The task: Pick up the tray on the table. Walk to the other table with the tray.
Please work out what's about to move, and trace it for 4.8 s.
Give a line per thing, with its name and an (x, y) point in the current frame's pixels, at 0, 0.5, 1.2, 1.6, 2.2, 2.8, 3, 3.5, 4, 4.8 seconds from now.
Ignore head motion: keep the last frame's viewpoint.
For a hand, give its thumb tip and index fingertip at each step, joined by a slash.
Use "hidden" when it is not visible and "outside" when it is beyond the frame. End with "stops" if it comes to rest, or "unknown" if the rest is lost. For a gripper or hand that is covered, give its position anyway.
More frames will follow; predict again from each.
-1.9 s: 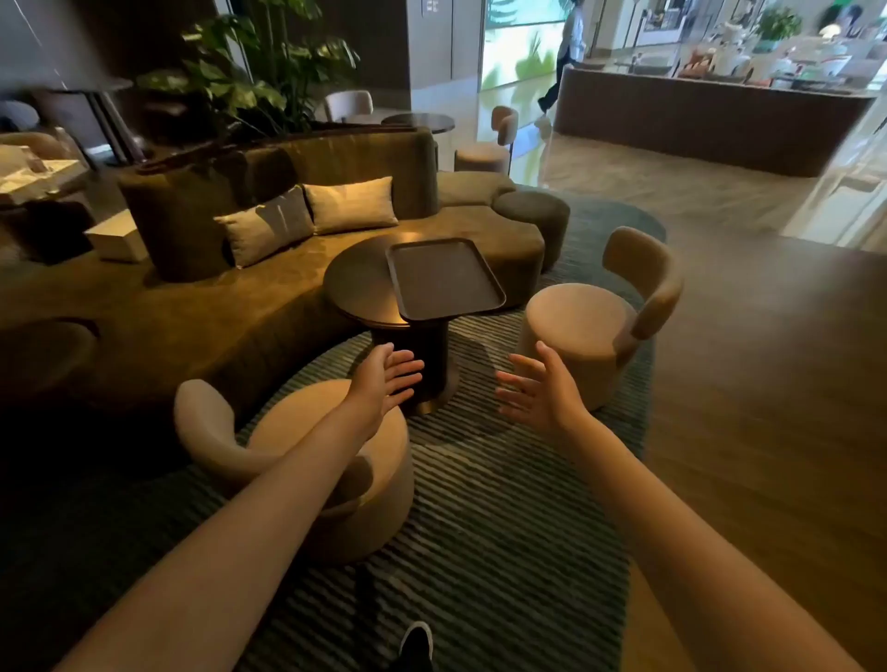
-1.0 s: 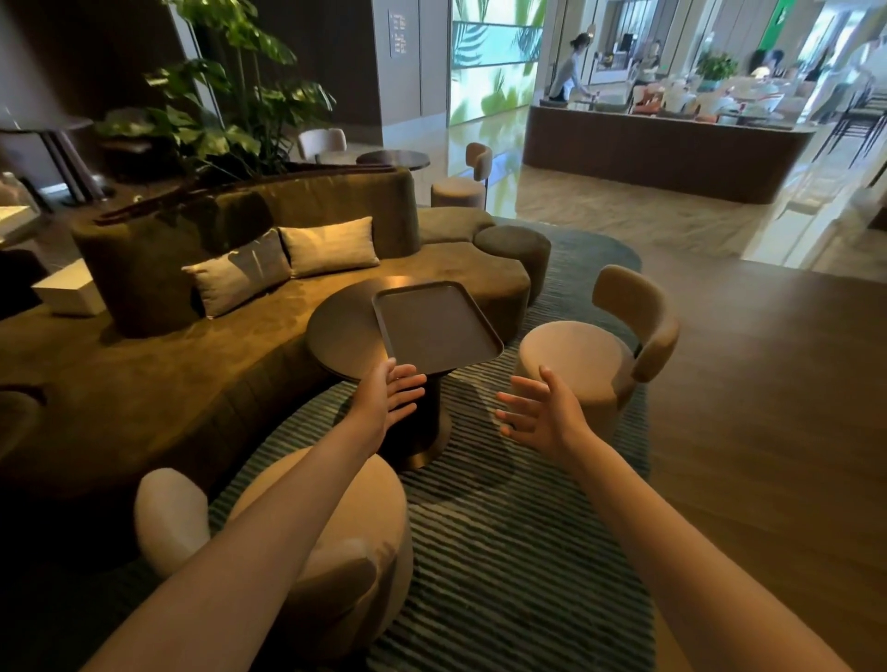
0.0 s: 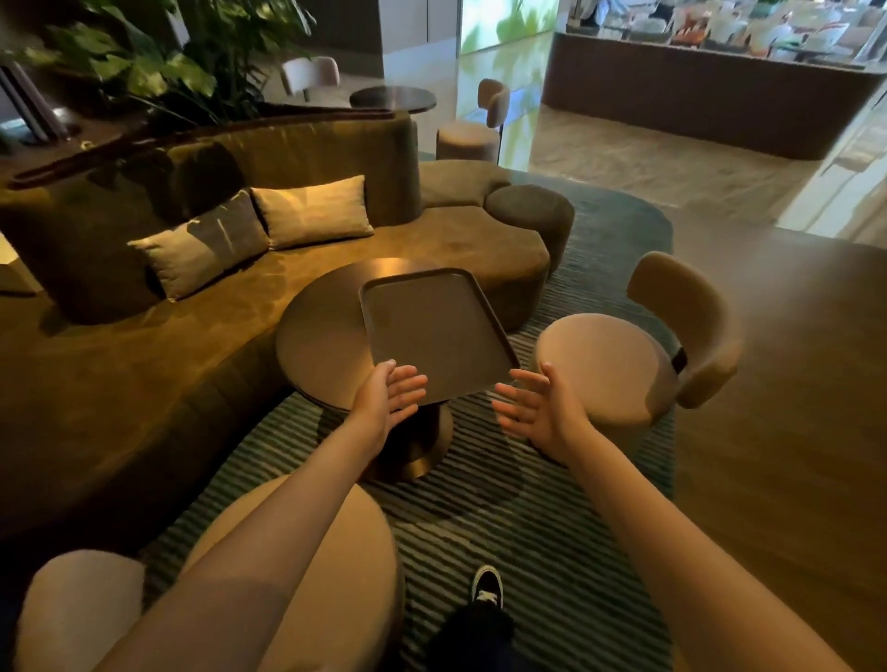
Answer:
dark brown rectangular tray: (437, 334) (437, 334) (437, 334) (432, 329) (434, 343) (473, 331) (509, 334) (632, 381) (751, 434) outside
left hand: (393, 363)/(420, 373) (419, 293)/(437, 301) (382, 287)/(395, 294) (372, 309)/(377, 310) (378, 321)/(380, 326) (424, 284)/(425, 292) (463, 278)/(463, 286) (592, 304)/(591, 305) (719, 340)/(719, 343) outside
right hand: (535, 364)/(505, 376) (524, 284)/(503, 296) (461, 277)/(449, 287) (459, 298)/(459, 301) (474, 302)/(487, 309) (528, 305)/(534, 317) (573, 312)/(580, 326) (726, 385)/(731, 403) (884, 463)/outside outside

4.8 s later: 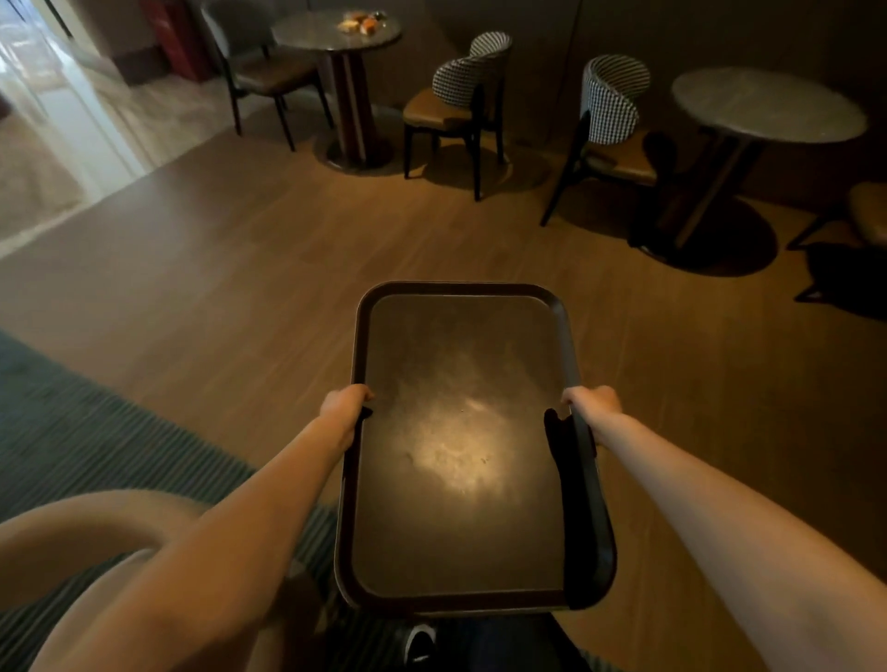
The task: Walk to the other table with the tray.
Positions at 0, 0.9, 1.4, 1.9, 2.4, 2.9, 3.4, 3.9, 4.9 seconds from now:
dark brown rectangular tray: (468, 434) (529, 236) (530, 167) (523, 129) (486, 93) (426, 68) (388, 53) (353, 29) (307, 44)
left hand: (371, 398)/(369, 401) (471, 217)/(458, 215) (481, 146)/(472, 148) (481, 114)/(473, 117) (451, 81)/(442, 86) (395, 50)/(385, 54) (354, 38)/(347, 40) (320, 18)/(312, 20) (272, 33)/(267, 37)
right hand: (561, 399)/(575, 401) (598, 208)/(602, 214) (589, 142)/(592, 145) (569, 99)/(571, 101) (522, 67)/(525, 66) (459, 47)/(463, 45) (416, 30)/(417, 32) (378, 3)/(376, 4) (335, 19)/(333, 22)

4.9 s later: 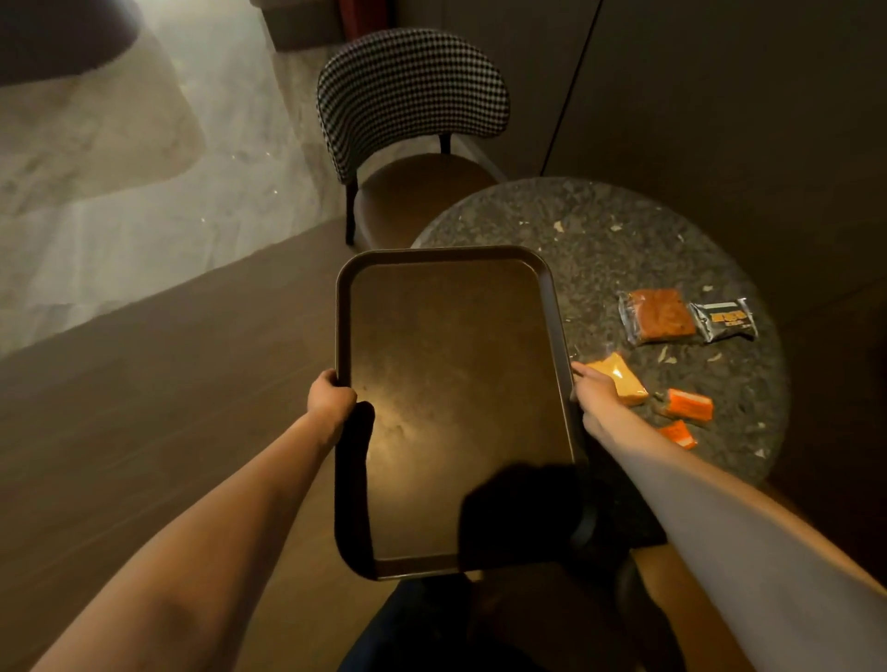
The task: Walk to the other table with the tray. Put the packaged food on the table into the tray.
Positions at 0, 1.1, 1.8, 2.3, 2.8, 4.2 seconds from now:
dark brown rectangular tray: (456, 403) (470, 386) stops
wrapped yellow toast slice: (617, 380) (619, 374) (621, 375) (601, 320) (527, 291) (524, 297)
small orange snack packet: (689, 405) (689, 405) (689, 405) (689, 405) hidden (701, 421)
left hand: (346, 401)/(341, 378) (466, 382)/(450, 339) (643, 404)/(622, 386) (601, 335)/(578, 311) (535, 303)/(507, 282) (673, 463)/(648, 432)
right hand: (580, 394)/(571, 366) (610, 393)/(624, 357) (639, 381)/(645, 374) (625, 325)/(624, 317) (554, 298)/(545, 288) (694, 420)/(701, 418)

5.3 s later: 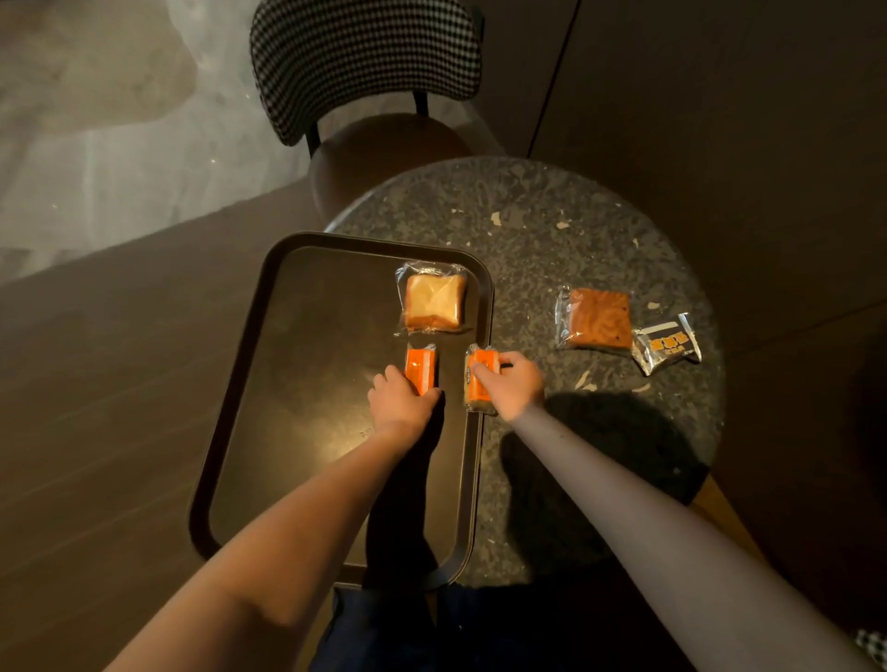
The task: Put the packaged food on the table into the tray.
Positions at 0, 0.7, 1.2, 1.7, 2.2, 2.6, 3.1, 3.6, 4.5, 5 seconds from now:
wrapped brown toast slice: (597, 317) (597, 317) (597, 317) (597, 317) (595, 324) (570, 323) (430, 283) (335, 278) (332, 287) (332, 287)
small orange snack packet: (482, 377) (426, 484) (413, 497) stops
left hand: (437, 388)/(400, 375) (413, 486)/(414, 474) (418, 456)/(415, 443) (551, 356)/(542, 345) (582, 325)/(549, 320) (556, 326)/(537, 319) (408, 286)/(399, 279) (310, 282)/(300, 277) (420, 260)/(396, 242) (598, 328)/(583, 317)
right hand: (469, 359)/(483, 364) (415, 466)/(435, 463) (453, 450)/(455, 447) (599, 362)/(601, 358) (615, 323)/(627, 325) (590, 324)/(595, 321) (447, 282)/(463, 274) (349, 278)/(369, 270) (451, 282)/(456, 269) (655, 336)/(661, 323)

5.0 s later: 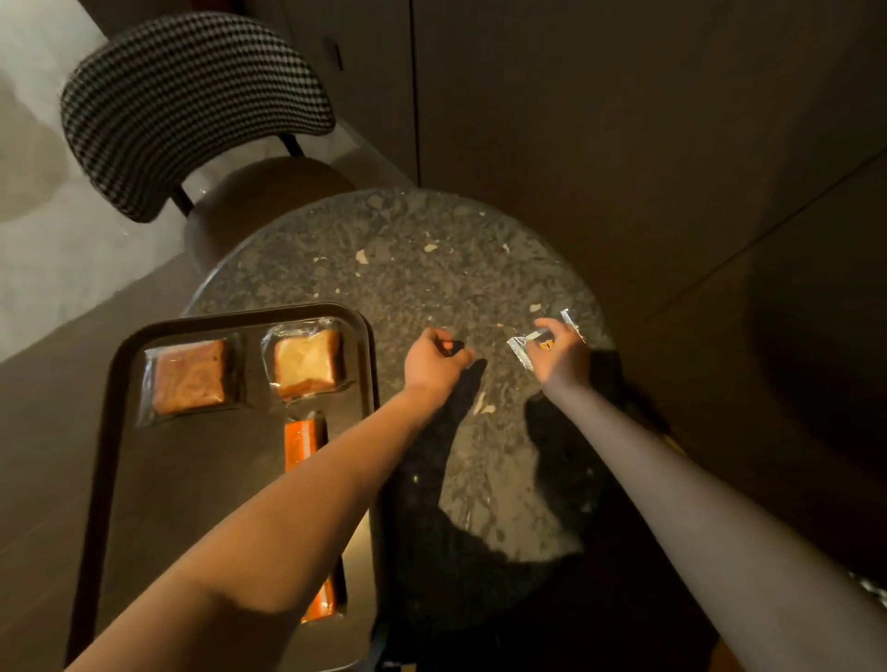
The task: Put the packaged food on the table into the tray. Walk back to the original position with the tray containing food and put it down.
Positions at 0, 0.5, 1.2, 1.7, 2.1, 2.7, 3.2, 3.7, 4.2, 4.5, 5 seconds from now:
dark brown rectangular tray: (233, 485) (233, 485) (233, 485) (233, 485) (233, 485) (233, 485) (233, 485) (233, 500) (243, 506) (220, 538) outside
wrapped yellow toast slice: (305, 362) (305, 362) (305, 362) (305, 362) (305, 362) (305, 362) (305, 362) (305, 362) (300, 370) (247, 381) outside
wrapped brown toast slice: (190, 377) (190, 377) (190, 377) (190, 377) (190, 377) (190, 377) (190, 377) (190, 377) (184, 391) (126, 430) outside
small orange snack packet: (302, 443) (302, 443) (302, 443) (302, 443) (302, 443) (302, 443) (302, 443) (302, 443) (303, 455) (269, 468) (24, 640)
small orange snack packet: (322, 599) (322, 599) (322, 599) (322, 599) (322, 599) (322, 599) (322, 599) (322, 599) (323, 591) (318, 600) outside
silver foil snack packet: (546, 341) (537, 353) (429, 370) (234, 452) (177, 501) (187, 502) (180, 510) (180, 510) (181, 527) (151, 573) outside
left hand: (470, 353)/(454, 345) (520, 370)/(501, 362) (405, 394)/(395, 368) (195, 482)/(185, 451) (139, 523)/(132, 493) (153, 521)/(150, 486) (134, 558)/(140, 528) (113, 507)/(88, 492) (137, 514)/(102, 519) (84, 588)/(63, 592) outside
right hand: (530, 345)/(535, 329) (546, 360)/(550, 341) (435, 376)/(438, 372) (237, 462)/(249, 461) (183, 503)/(192, 519) (220, 496)/(226, 494) (277, 498)/(283, 486) (338, 457)/(377, 423) (331, 462)/(371, 445) (326, 464)/(349, 439) (117, 574)/(136, 532)

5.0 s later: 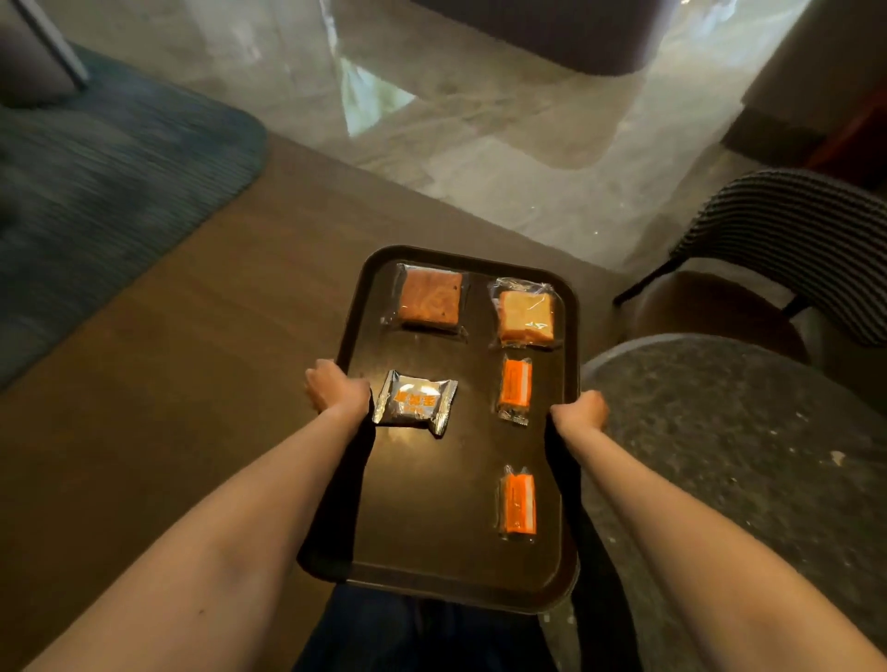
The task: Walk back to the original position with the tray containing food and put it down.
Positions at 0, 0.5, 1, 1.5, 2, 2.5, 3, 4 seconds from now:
dark brown rectangular tray: (450, 420) (203, 421) outside outside outside outside outside outside
wrapped yellow toast slice: (525, 316) (190, 284) outside outside outside outside outside outside
wrapped brown toast slice: (430, 298) (93, 325) outside outside outside outside hidden outside
small orange snack packet: (516, 385) (224, 353) outside outside outside outside outside outside
small orange snack packet: (518, 503) (288, 447) (42, 471) outside outside outside outside outside
silver foil snack packet: (414, 402) (142, 430) outside outside outside outside outside outside
left hand: (361, 384)/(339, 377) (61, 455)/(23, 466) outside outside outside outside outside outside
right hand: (552, 411)/(572, 405) (292, 348)/(303, 335) (7, 383)/(4, 363) outside outside outside outside outside

